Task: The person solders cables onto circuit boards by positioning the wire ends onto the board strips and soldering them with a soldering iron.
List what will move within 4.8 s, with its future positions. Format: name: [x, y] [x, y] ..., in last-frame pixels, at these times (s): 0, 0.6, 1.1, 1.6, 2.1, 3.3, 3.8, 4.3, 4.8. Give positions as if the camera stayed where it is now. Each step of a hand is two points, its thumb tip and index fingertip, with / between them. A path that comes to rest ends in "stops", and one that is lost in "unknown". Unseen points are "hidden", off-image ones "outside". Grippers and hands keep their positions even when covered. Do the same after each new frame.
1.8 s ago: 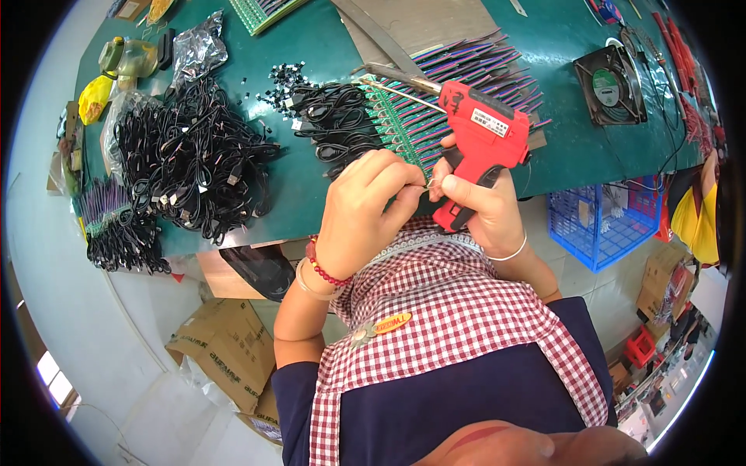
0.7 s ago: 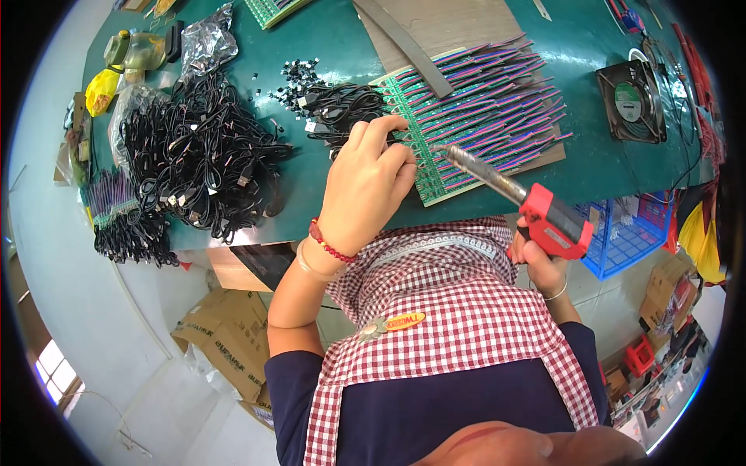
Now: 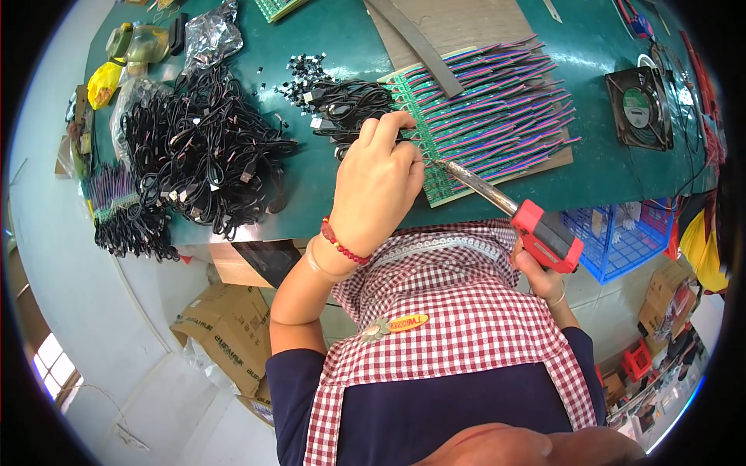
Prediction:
red soldering gun: [535, 225] [543, 229] [541, 230] [539, 233] [539, 233] [532, 236] [545, 233] [562, 226] [579, 203]
coiled black USB cable: [401, 139] [402, 138] [407, 134] [387, 132] [367, 130] [344, 146] [342, 147] [343, 149] [376, 171]
left hand: [413, 163]/[410, 161] [414, 163]/[410, 161] [415, 159]/[409, 159] [418, 156]/[412, 155] [417, 160]/[418, 157] [423, 160]/[417, 157] [422, 160]/[415, 160] [422, 158]/[418, 157] [293, 166]/[269, 161]
right hand: [515, 259]/[515, 246] [523, 260]/[524, 235] [519, 263]/[520, 245] [516, 267]/[519, 244] [518, 265]/[518, 242] [511, 268]/[513, 243] [521, 265]/[524, 233] [538, 254]/[538, 221] [558, 232]/[552, 202]

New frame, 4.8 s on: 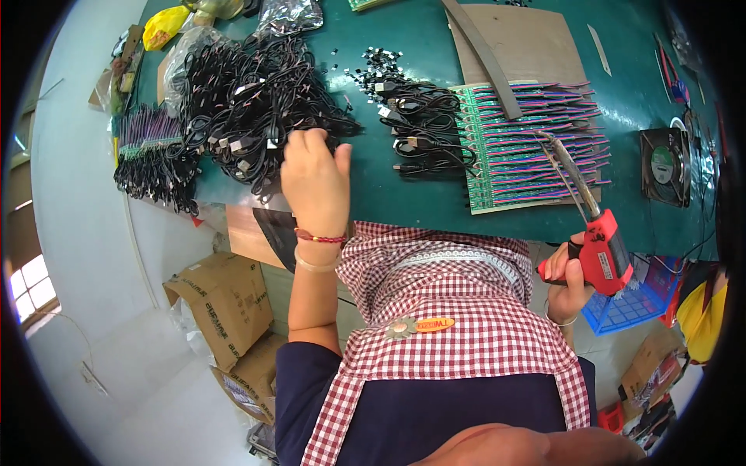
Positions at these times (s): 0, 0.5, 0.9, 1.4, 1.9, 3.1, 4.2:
red soldering gun: [599, 238] [599, 237] [549, 181] [547, 170] [546, 183] [554, 185] [553, 261]
coiled black USB cable: hidden [324, 133] [412, 217] [449, 236] [454, 229] [464, 226] [454, 160]
left hand: [345, 148]/[325, 137] [344, 150]/[335, 147] [433, 208]/[422, 208] [475, 234]/[468, 230] [477, 226]/[474, 224] [478, 226]/[480, 219] [462, 181]/[462, 178]
right hand: [576, 261]/[575, 233] [574, 262]/[572, 231] [503, 222]/[517, 190] [503, 234]/[507, 191] [498, 235]/[512, 188] [502, 231]/[523, 189] [532, 286]/[531, 277]

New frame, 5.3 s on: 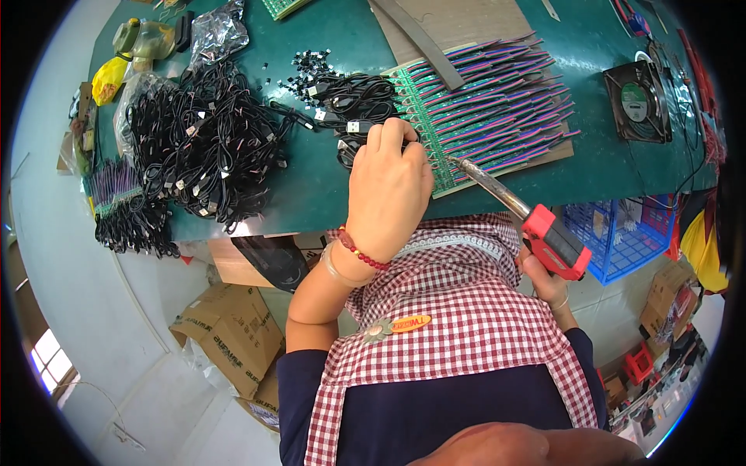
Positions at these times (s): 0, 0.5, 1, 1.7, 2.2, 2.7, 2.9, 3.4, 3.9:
red soldering gun: [543, 231] [541, 232] [539, 233] [540, 236] [542, 236] [543, 235] [540, 232] [560, 218] [581, 210]
coiled black USB cable: [404, 146] [405, 146] [407, 144] [418, 140] [418, 140] [419, 141] [417, 140] [381, 177] [381, 177]
coiled black USB cable: [293, 115] [293, 115] [293, 115] [293, 115] [293, 115] [293, 115] [293, 115] [293, 115] [269, 122]
left hand: [420, 164]/[415, 164] [419, 165]/[415, 164] [419, 164]/[416, 161] [424, 167]/[424, 157] [422, 166]/[425, 157] [423, 166]/[426, 157] [422, 164]/[425, 157] [385, 161]/[387, 148] [271, 130]/[270, 119]
right hand: [520, 263]/[522, 252] [518, 262]/[520, 252] [518, 264]/[520, 253] [519, 266]/[519, 249] [518, 267]/[520, 256] [522, 265]/[523, 238] [520, 263]/[522, 240] [535, 250]/[534, 222] [558, 238]/[553, 207]

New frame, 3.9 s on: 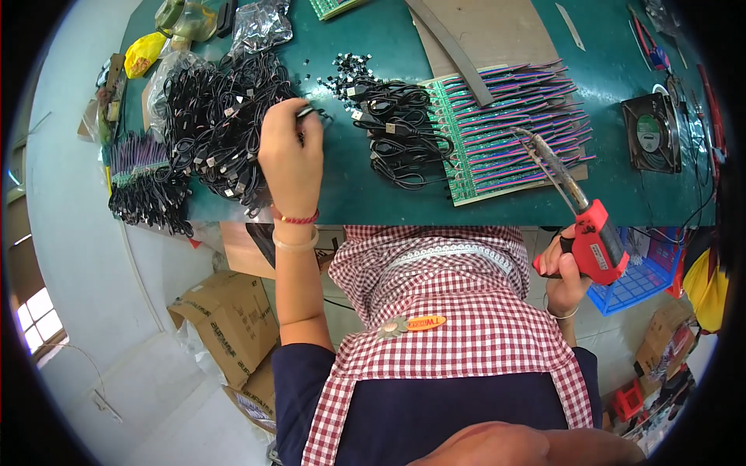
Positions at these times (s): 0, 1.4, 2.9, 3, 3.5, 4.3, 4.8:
red soldering gun: [591, 230] [548, 172] [530, 161] [538, 162] [535, 169] [522, 165] [569, 238]
coiled black USB cable: [308, 113] [447, 230] [460, 226] [460, 228] [453, 220] [458, 219] [441, 162]
left hand: [308, 121]/[309, 110] [469, 219]/[467, 218] [470, 213]/[471, 213] [473, 217]/[472, 216] [471, 212]/[467, 211] [468, 214]/[469, 210] [448, 185]/[447, 183]
right hand: [568, 255]/[565, 225] [512, 209]/[520, 191] [493, 209]/[502, 178] [495, 209]/[506, 173] [490, 214]/[505, 176] [490, 209]/[488, 197] [546, 264]/[546, 233]

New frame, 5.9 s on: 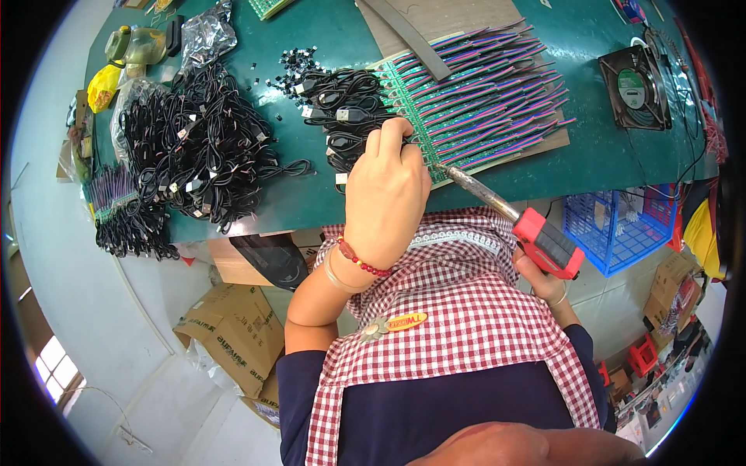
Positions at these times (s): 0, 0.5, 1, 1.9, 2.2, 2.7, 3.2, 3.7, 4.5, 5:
red soldering gun: [536, 233] [542, 234] [539, 231] [536, 233] [532, 238] [556, 224] [564, 217] [566, 218] [541, 232] [538, 231]
coiled black USB cable: [407, 141] [408, 139] [408, 139] [409, 144] [409, 144] [361, 162] [348, 168] [352, 170] [351, 187] [421, 174]
left hand: [415, 166]/[412, 164] [415, 165]/[412, 164] [415, 165]/[411, 163] [418, 170]/[412, 168] [417, 172]/[413, 168] [422, 173]/[425, 161] [426, 170]/[425, 164] [432, 167]/[430, 155] [416, 167]/[412, 169] [420, 164]/[413, 160]
right hand: [514, 264]/[517, 251] [518, 266]/[520, 252] [516, 264]/[518, 249] [515, 265]/[517, 256] [511, 267]/[513, 258] [530, 253]/[532, 231] [538, 243]/[539, 222] [540, 244]/[540, 221] [519, 262]/[520, 242] [515, 263]/[516, 249]

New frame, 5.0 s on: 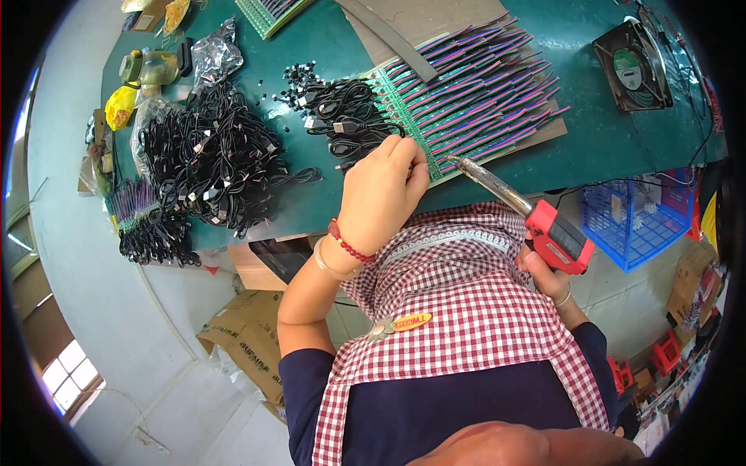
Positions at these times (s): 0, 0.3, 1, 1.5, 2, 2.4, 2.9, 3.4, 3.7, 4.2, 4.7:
red soldering gun: [545, 226] [537, 228] [526, 231] [539, 231] [576, 209] [581, 190] [500, 158] [504, 173] [497, 171] [494, 131] [494, 152]
coiled black USB cable: [410, 172] hidden hidden hidden [355, 206] stops
coiled black USB cable: [296, 176] [296, 176] [296, 176] [296, 176] [296, 176] [301, 170] [401, 200] [420, 211] [422, 210] [411, 207] [408, 248]
right hand: [524, 259]/[524, 246] [519, 261]/[520, 251] [510, 266]/[509, 258] [519, 260]/[518, 254] [550, 236]/[546, 208] [559, 221]/[549, 187] [444, 205]/[468, 154] [446, 207]/[471, 169] [461, 205]/[476, 172] [463, 192]/[468, 150] [450, 215]/[450, 163]

